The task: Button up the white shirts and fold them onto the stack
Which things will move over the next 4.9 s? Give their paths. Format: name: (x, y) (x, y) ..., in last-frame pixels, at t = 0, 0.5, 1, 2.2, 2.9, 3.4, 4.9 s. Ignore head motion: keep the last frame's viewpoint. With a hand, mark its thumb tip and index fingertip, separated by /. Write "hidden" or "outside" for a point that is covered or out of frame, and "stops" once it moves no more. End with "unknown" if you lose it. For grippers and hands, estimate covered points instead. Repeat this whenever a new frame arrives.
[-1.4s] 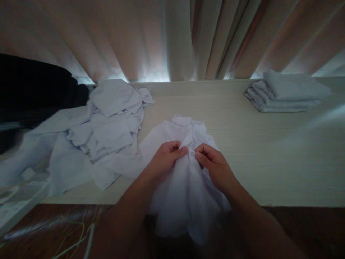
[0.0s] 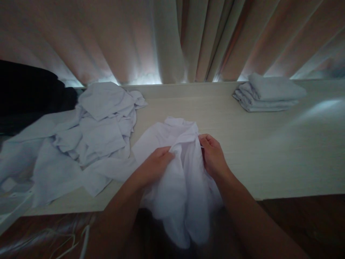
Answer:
left hand: (176, 154)/(179, 162) (175, 147)/(179, 146) (187, 155)/(184, 159) (189, 156)/(187, 162) (188, 156)/(186, 161) (185, 155)/(182, 161) (185, 156)/(182, 167)
right hand: (198, 136)/(197, 142) (200, 180)/(212, 182) (193, 149)/(193, 156) (190, 159)/(193, 160) (194, 156)/(190, 156) (195, 156)/(186, 155) (186, 158)/(185, 155)

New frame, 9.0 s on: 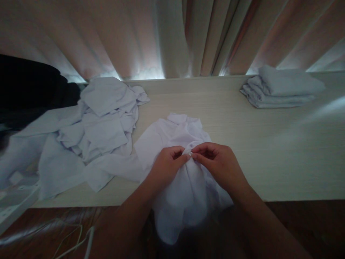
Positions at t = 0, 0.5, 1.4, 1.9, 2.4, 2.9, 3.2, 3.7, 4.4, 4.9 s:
left hand: (189, 155)/(190, 161) (189, 152)/(186, 162) (187, 148)/(186, 154) (187, 148)/(185, 153) (186, 148)/(183, 154) (187, 149)/(183, 156) (186, 149)/(182, 157) (187, 147)/(184, 156) (171, 143)/(165, 149) (165, 143)/(163, 144)
right hand: (194, 155)/(192, 153) (193, 155)/(192, 154) (192, 156)/(195, 163) (190, 157)/(191, 162) (192, 158)/(194, 163) (195, 160)/(197, 164) (196, 159)/(198, 165) (193, 155)/(196, 161) (196, 152)/(198, 159) (218, 190)/(228, 189)

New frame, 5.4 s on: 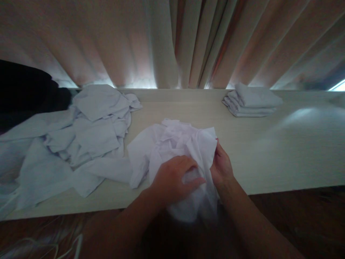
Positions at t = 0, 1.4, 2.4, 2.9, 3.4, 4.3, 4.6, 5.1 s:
white button-up shirt: (178, 153) (171, 156) (172, 158) stops
right hand: (213, 137)/(203, 136) (188, 135)/(187, 131) (177, 147)/(176, 143) (175, 150)/(172, 147) (173, 150)/(171, 147) (173, 149)/(174, 150) (174, 149)/(176, 147) (174, 149)/(177, 150)

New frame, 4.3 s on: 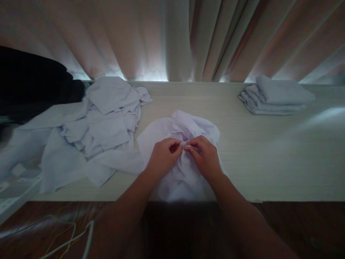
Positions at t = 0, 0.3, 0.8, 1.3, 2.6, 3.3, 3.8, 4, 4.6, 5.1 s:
white button-up shirt: (184, 158) (185, 158) (186, 158) (187, 160) (189, 156) (176, 157) (174, 157) (170, 157) (179, 163) (183, 159)
left hand: (183, 146)/(185, 147) (186, 147)/(187, 147) (186, 146)/(187, 149) (186, 148)/(188, 150) (186, 152)/(188, 155) (138, 157)/(135, 162) (104, 182)/(108, 173) (113, 178)/(114, 177) (173, 140)/(170, 151) (180, 138)/(179, 140)
right hand: (185, 147)/(187, 148) (186, 147)/(189, 144) (187, 147)/(190, 148) (189, 148)/(190, 150) (189, 147)/(191, 148) (185, 147)/(183, 146) (175, 152)/(173, 153) (172, 153)/(170, 152) (178, 148)/(176, 148) (186, 140)/(186, 144)

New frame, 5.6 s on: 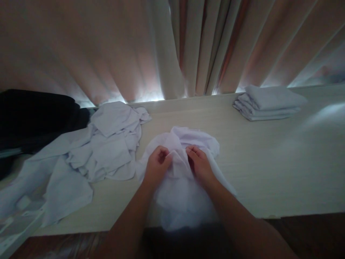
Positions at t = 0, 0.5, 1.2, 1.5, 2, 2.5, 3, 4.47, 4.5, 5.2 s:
left hand: (172, 154)/(170, 157) (175, 159)/(173, 159) (179, 155)/(175, 161) (180, 156)/(180, 161) (181, 157)/(181, 158) (180, 158)/(180, 159) (180, 158)/(180, 160) (179, 159)/(179, 158) stops

